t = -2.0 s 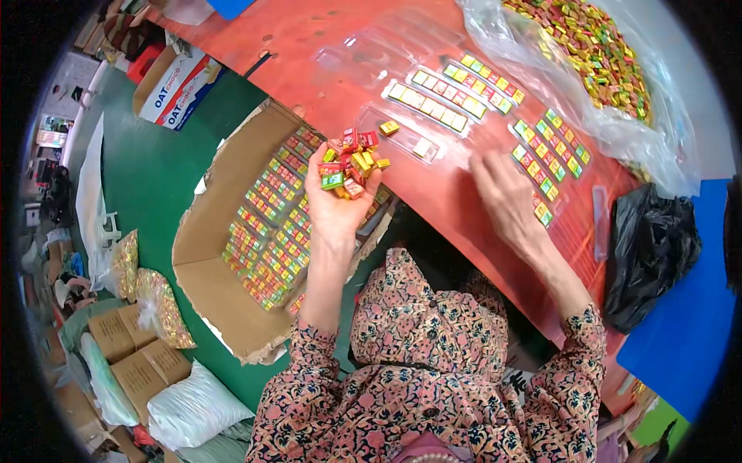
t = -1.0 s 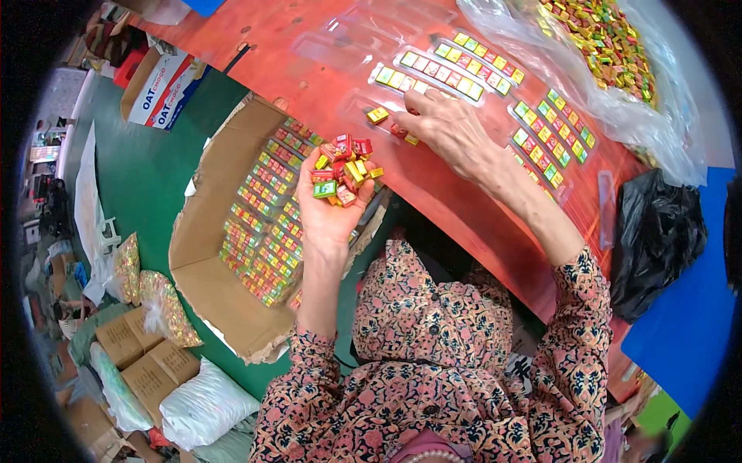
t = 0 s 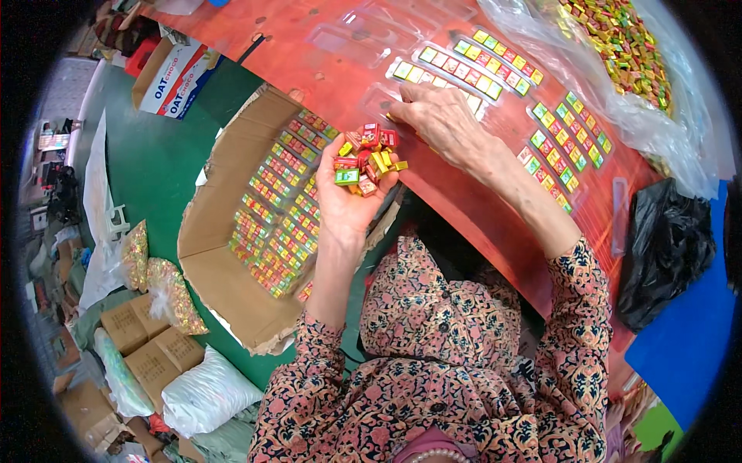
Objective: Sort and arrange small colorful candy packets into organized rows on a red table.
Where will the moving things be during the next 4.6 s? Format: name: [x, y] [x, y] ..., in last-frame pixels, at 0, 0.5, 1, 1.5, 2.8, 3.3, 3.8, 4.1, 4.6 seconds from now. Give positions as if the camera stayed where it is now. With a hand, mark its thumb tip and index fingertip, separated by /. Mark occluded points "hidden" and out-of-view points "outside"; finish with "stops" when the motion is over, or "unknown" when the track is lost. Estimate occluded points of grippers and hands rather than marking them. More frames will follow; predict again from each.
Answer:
handful of wrapped candies: [369, 161] [375, 160] [368, 122] [389, 115] [353, 142] [353, 143] [356, 143] [358, 142] [342, 148]
green candy packet: [350, 174] [355, 169] [358, 143] [405, 84] [397, 116] [416, 131] [409, 143] [406, 137] [406, 137]
yellow candy packet: hidden hidden hidden hidden [389, 124] [389, 124] [383, 122] [380, 121] [375, 119]
right hand: [407, 121]/[409, 115] [380, 133]/[386, 123] [384, 145]/[374, 129] [415, 98]/[409, 85] [409, 112]/[407, 104] [421, 121]/[421, 117] [419, 128]/[425, 129] [413, 130]/[413, 124] [393, 119]/[396, 118]

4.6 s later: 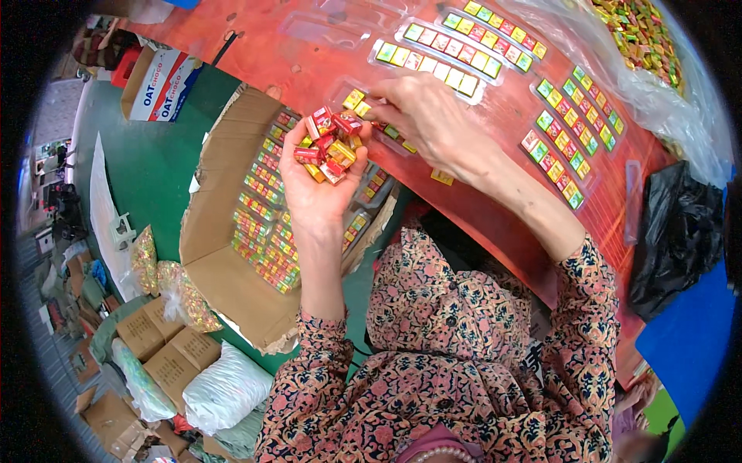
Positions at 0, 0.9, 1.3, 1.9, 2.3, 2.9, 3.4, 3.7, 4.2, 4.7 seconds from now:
handful of wrapped candies: [329, 145] [329, 141] [329, 140] [328, 141] [327, 138] [339, 120] [347, 108] [324, 106] [335, 127] [337, 127]
yellow candy packet: [363, 109] [363, 90] [374, 97] [369, 114] [383, 98] stops
left hand: [299, 122]/[334, 111] [299, 121]/[335, 109] [301, 119]/[334, 111] [300, 120]/[332, 110] [299, 116]/[332, 107] [314, 93]/[349, 87] [318, 85]/[349, 80] [296, 85]/[334, 75] [302, 106]/[330, 98] [305, 108]/[331, 98]
right hand: [382, 108]/[385, 106] [371, 87]/[371, 80] [375, 94]/[374, 85] [384, 103]/[388, 96] [373, 85]/[376, 90] outside [617, 21]/[627, 28] [616, 21]/[625, 19] [632, 27]/[638, 28] [434, 51]/[433, 44]

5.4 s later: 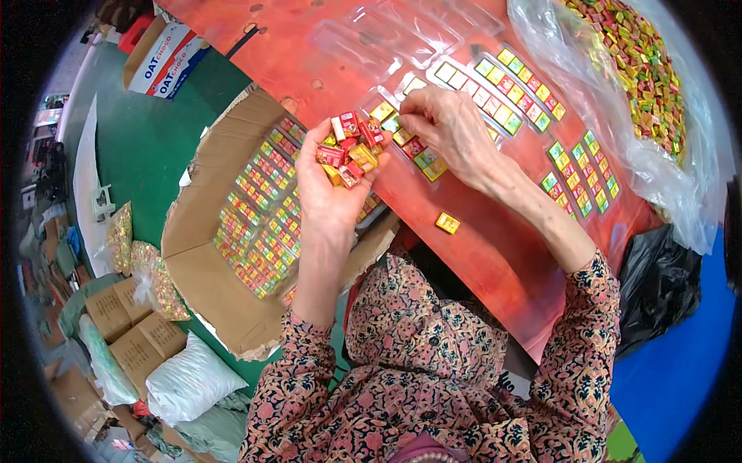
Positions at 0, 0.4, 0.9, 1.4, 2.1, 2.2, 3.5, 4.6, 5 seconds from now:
yellow candy packet: [448, 223] [448, 223] [448, 223] [455, 206] hidden hidden hidden [475, 194] [475, 194]
red candy packet: hidden hidden hidden hidden hidden hidden hidden [400, 87] [391, 119]
right hand: [410, 118]/[409, 111] [389, 116]/[382, 108] [428, 127]/[436, 138] [475, 214]/[479, 210] [439, 153]/[434, 142] [438, 151]/[431, 141] [427, 145]/[418, 134] [409, 101]/[406, 95] [401, 121]/[406, 116]

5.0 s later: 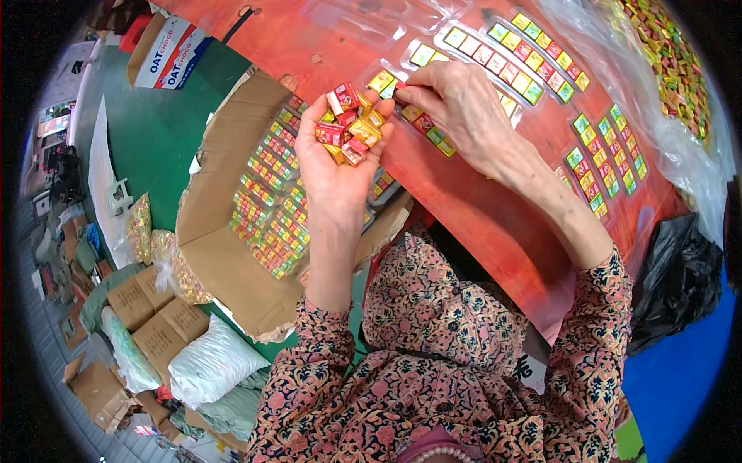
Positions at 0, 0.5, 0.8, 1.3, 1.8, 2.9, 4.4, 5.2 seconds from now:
handful of wrapped candies: [349, 124] [348, 124] [347, 125] [347, 124] [349, 124] [349, 125] [381, 120] [375, 107]
yellow candy packet: [495, 170] [495, 170] [495, 170] hidden hidden hidden hidden [533, 83]
red candy packet: [400, 90] [405, 101] [403, 104] [402, 105] [400, 108] [454, 111] stops
left hand: [315, 101]/[354, 91] [313, 102]/[352, 92] [314, 101]/[349, 92] [314, 102]/[346, 91] [316, 101]/[346, 91] [318, 100]/[353, 91] [356, 88]/[386, 85] [346, 73]/[380, 66]
right hand: [411, 92]/[416, 87] [419, 88]/[428, 89] [415, 87]/[431, 90] [414, 90]/[428, 93] [414, 99]/[420, 93] [459, 134]/[467, 128] [497, 198]/[498, 189] [550, 62]/[521, 71]

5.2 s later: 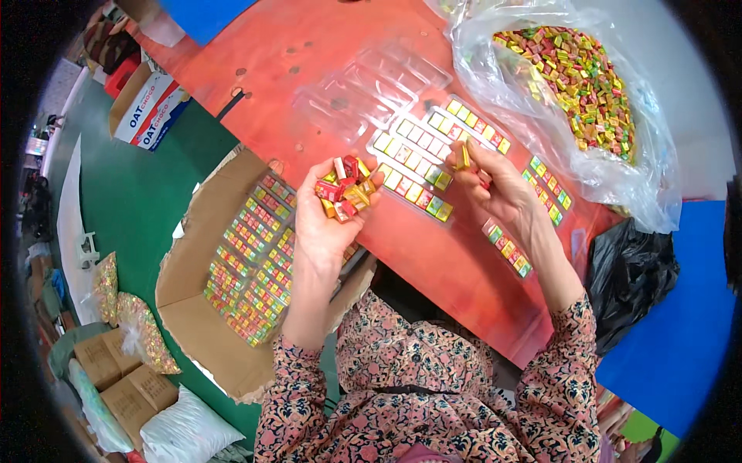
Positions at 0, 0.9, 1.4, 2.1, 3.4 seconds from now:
handful of wrapped candies: [345, 188] [354, 112] [349, 114] [341, 118] [342, 121]
yellow candy packet: [461, 156] [438, 45] hidden hidden hidden
red candy packet: [483, 179] [442, 96] [422, 64] [427, 74] [427, 74]
red candy packet: hidden hidden [414, 45] [412, 65] [411, 64]
left hand: [324, 160]/[349, 155] [337, 88]/[361, 86] [333, 91]/[355, 88] [328, 96]/[349, 89] [330, 100]/[349, 93]
right hand: [473, 138]/[452, 149] [431, 40]/[424, 41] [420, 44]/[413, 44] [421, 61]/[423, 58] [414, 58]/[409, 52]

